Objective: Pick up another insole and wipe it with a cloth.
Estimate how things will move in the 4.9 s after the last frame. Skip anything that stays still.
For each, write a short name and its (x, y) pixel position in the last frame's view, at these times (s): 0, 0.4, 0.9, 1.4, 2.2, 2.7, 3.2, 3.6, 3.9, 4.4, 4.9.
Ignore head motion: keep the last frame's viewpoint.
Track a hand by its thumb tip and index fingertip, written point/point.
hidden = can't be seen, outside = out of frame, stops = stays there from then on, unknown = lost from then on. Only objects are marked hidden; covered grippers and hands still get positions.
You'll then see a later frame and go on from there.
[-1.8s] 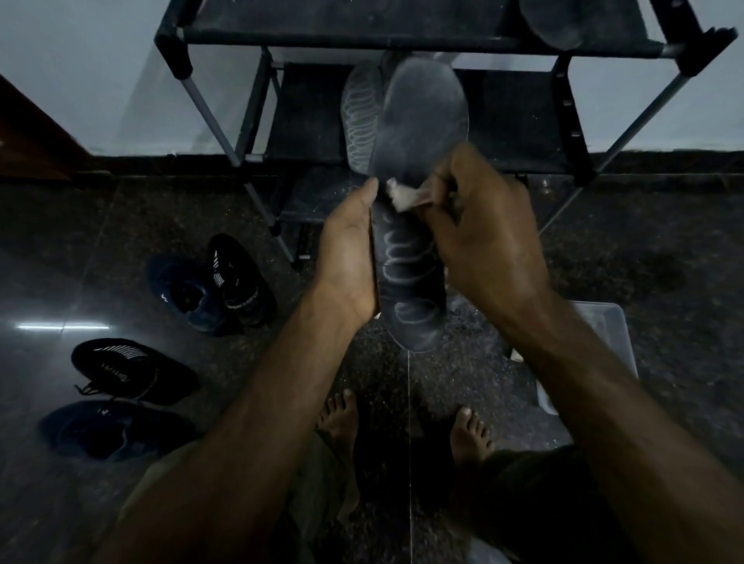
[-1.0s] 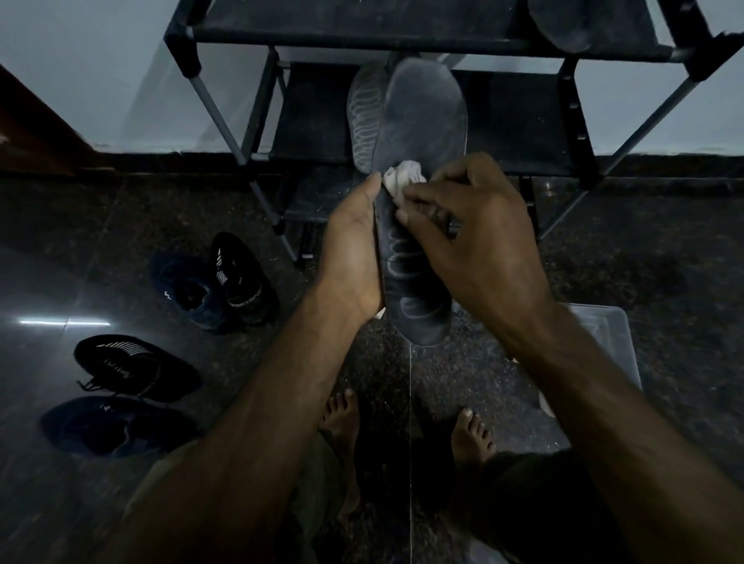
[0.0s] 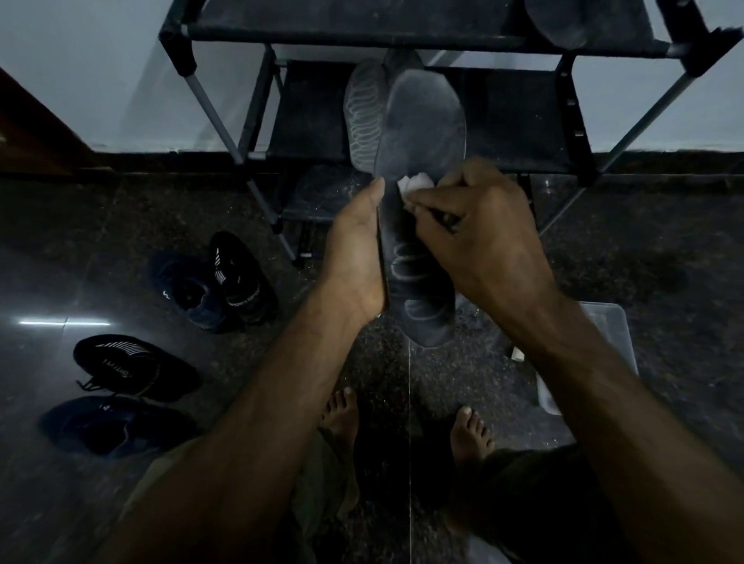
black insole: (416, 207) (412, 204) (408, 201) (401, 195) (408, 174) (411, 177) (400, 181) (400, 180) (403, 181) (408, 184) (410, 188)
small white cloth: (414, 186) (411, 191) (424, 185) (427, 184) (433, 172) (432, 181) (418, 201) (422, 195) (419, 191) (410, 196) (385, 215)
left hand: (383, 182)/(429, 187) (382, 183)/(428, 189) (378, 181)/(424, 188) (368, 177)/(414, 184) (386, 177)/(421, 190) (388, 182)/(425, 192) (376, 178)/(425, 191) (375, 174)/(429, 188) (369, 168)/(430, 188) (369, 172)/(429, 195) (372, 175)/(426, 186)
right hand: (412, 194)/(406, 191) (407, 205)/(402, 198) (421, 201)/(417, 196) (426, 192)/(428, 180) (436, 192)/(433, 174) (438, 198)/(435, 195) (419, 221)/(417, 215) (419, 215)/(417, 211) (421, 208)/(419, 204) (410, 216)/(409, 209) (387, 233)/(379, 225)

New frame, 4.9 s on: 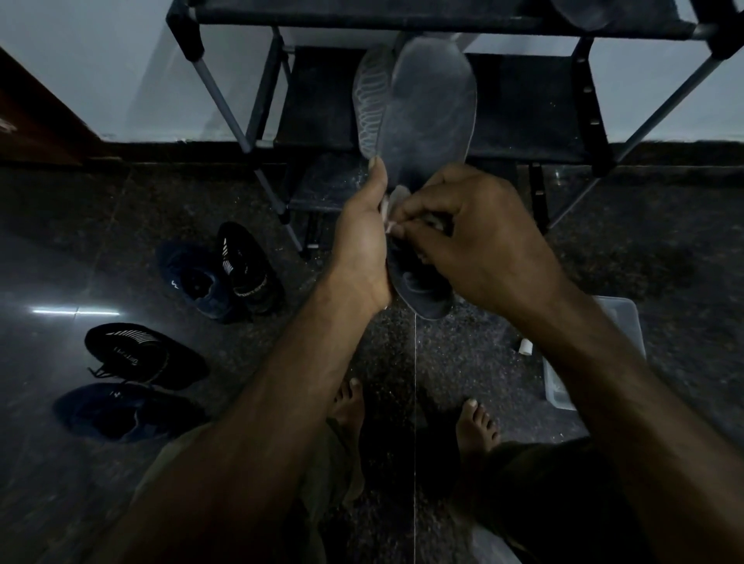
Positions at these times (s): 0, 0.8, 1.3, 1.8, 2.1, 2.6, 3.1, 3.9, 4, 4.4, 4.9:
black insole: (421, 174) (439, 167) (436, 169) (415, 166) (395, 157) (405, 158) (407, 160) (404, 160) (406, 160) (403, 163) (386, 160)
small white cloth: (395, 202) (417, 175) (414, 183) (429, 176) (428, 178) (438, 163) (413, 180) (421, 176) (404, 184) (408, 183) (401, 193)
left hand: (382, 161)/(437, 173) (402, 172)/(452, 189) (393, 169)/(445, 181) (372, 159)/(439, 174) (353, 153)/(427, 163) (388, 166)/(433, 168) (390, 168)/(441, 168) (384, 165)/(438, 160) (383, 164)/(433, 161) (380, 163)/(431, 163) (361, 157)/(419, 152)
right hand: (397, 220)/(389, 213) (416, 196)/(410, 191) (411, 206)/(405, 195) (428, 181)/(423, 184) (427, 190)/(423, 186) (437, 187)/(433, 176) (410, 201)/(401, 201) (420, 187)/(415, 191) (401, 191)/(390, 196) (408, 194)/(400, 206) (402, 206)/(397, 209)

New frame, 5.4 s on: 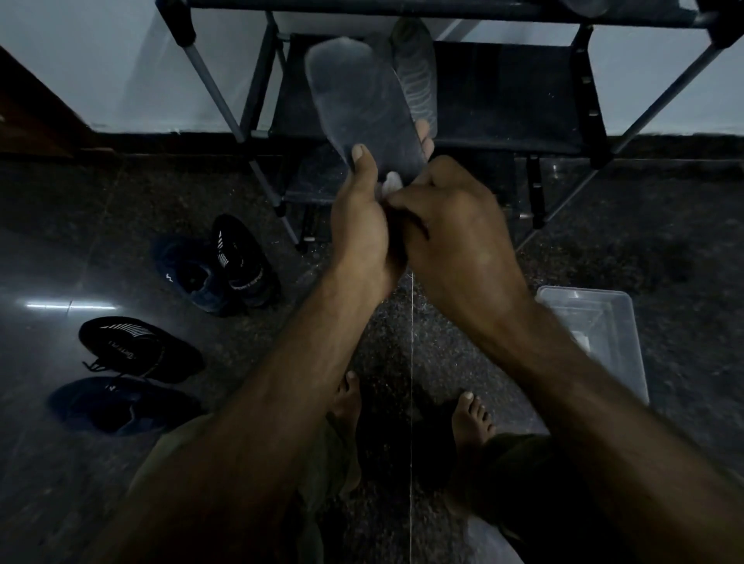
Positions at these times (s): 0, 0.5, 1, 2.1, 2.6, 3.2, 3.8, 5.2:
black insole: (385, 151) (386, 153) (386, 162) (384, 159) (403, 161) (378, 144) (382, 144) (404, 156)
small white cloth: (392, 183) (392, 185) (407, 177) (419, 178) (435, 152) (429, 167) (394, 184) (428, 157)
left hand: (362, 150)/(416, 142) (361, 153)/(417, 145) (364, 154)/(419, 149) (357, 148)/(415, 146) (396, 156)/(425, 148) (365, 146)/(411, 132) (367, 150)/(405, 133) (403, 163)/(441, 155)
right hand: (394, 195)/(388, 202) (395, 189)/(389, 200) (408, 191)/(406, 194) (421, 196)/(420, 187) (436, 172)/(433, 161) (428, 188)/(426, 183) (394, 202)/(389, 208) (435, 173)/(428, 180)

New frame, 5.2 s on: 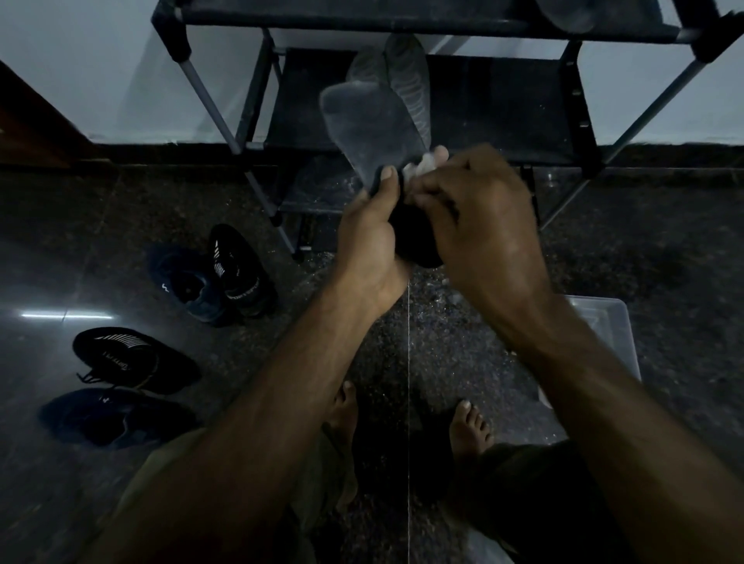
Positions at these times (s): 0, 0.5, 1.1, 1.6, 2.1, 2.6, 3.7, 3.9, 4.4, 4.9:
black insole: (395, 169) (407, 183) (405, 175) (415, 161) (396, 183) (425, 186) (455, 230) (459, 231) (453, 241) (438, 248)
small white cloth: (418, 170) (438, 174) (443, 177) (431, 192) (406, 221) (411, 188) (465, 148) (447, 157) (434, 167) (422, 182)
left hand: (394, 176)/(432, 167) (386, 169)/(439, 177) (377, 174)/(430, 179) (388, 180)/(430, 188) (364, 152)/(396, 171) (389, 181)/(416, 180) (435, 209)/(438, 189) (438, 209)/(461, 187) (440, 214)/(457, 186) (428, 228)/(438, 177)
right hand: (425, 186)/(419, 192) (437, 189)/(432, 188) (439, 192)/(434, 193) (429, 211)/(428, 207) (407, 238)/(407, 241) (415, 199)/(411, 206) (459, 159)/(452, 163) (444, 169)/(436, 169) (435, 171)/(423, 183) (426, 197)/(420, 188)

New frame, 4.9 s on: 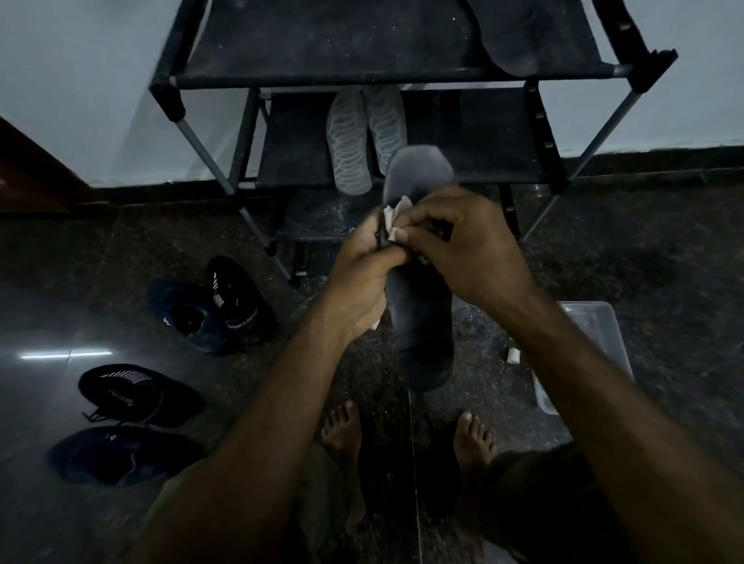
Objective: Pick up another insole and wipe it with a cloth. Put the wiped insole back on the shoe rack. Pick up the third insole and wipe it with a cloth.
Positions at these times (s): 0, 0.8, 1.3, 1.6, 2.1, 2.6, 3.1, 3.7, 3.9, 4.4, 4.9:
black insole: (418, 272) (430, 279) (395, 248) (390, 246) (415, 203) (417, 108) (437, 5) (433, 19) stops
small white cloth: (396, 216) (465, 171) (438, 225) (431, 236) (458, 213) (464, 131) (478, 29) (480, 15) (480, 10) outside (405, 153)
left hand: (407, 255)/(413, 208) (423, 265)/(425, 207) (380, 230)/(374, 181) (377, 221)/(371, 179) (397, 227)/(404, 208) (396, 119)/(405, 103) outside/(413, 2) (418, 13)/(403, 26) (410, 20)/(410, 22) (402, 0)/(395, 15) (376, 144)/(382, 146)
right hand: (401, 229)/(395, 222) (463, 179)/(461, 175) (430, 232)/(424, 254) (415, 231)/(416, 254) (445, 196)/(441, 220) (447, 114)/(448, 148) (464, 7)/(475, 17) (454, 19)/(468, 28) (453, 20)/(471, 25) outside (401, 143)/(400, 159)

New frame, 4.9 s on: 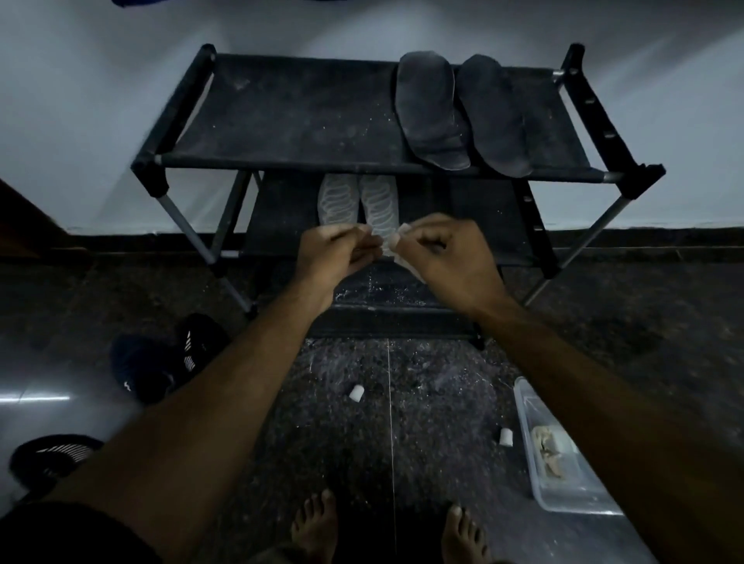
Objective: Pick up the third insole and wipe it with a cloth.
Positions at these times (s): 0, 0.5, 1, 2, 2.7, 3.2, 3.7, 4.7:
small white cloth: (398, 247) hidden hidden (423, 403) (401, 380) (405, 322) (385, 318) (383, 315)
grey insole with white loops: (380, 206) (380, 206) (380, 206) (339, 338) (323, 336) (373, 369) (373, 362) (372, 362)
left hand: (367, 229)/(374, 232) (365, 223)/(357, 226) (372, 233)/(363, 225) (319, 309)/(343, 318) (269, 277)/(345, 270) (337, 298)/(396, 303) (330, 295)/(390, 297) (334, 293)/(392, 295)
right hand: (394, 237)/(392, 253) (408, 222)/(416, 242) (397, 231)/(401, 241) (389, 384)/(387, 379) (391, 384)/(382, 351) (400, 326)/(397, 303) (390, 322)/(387, 306) (380, 318)/(403, 273)

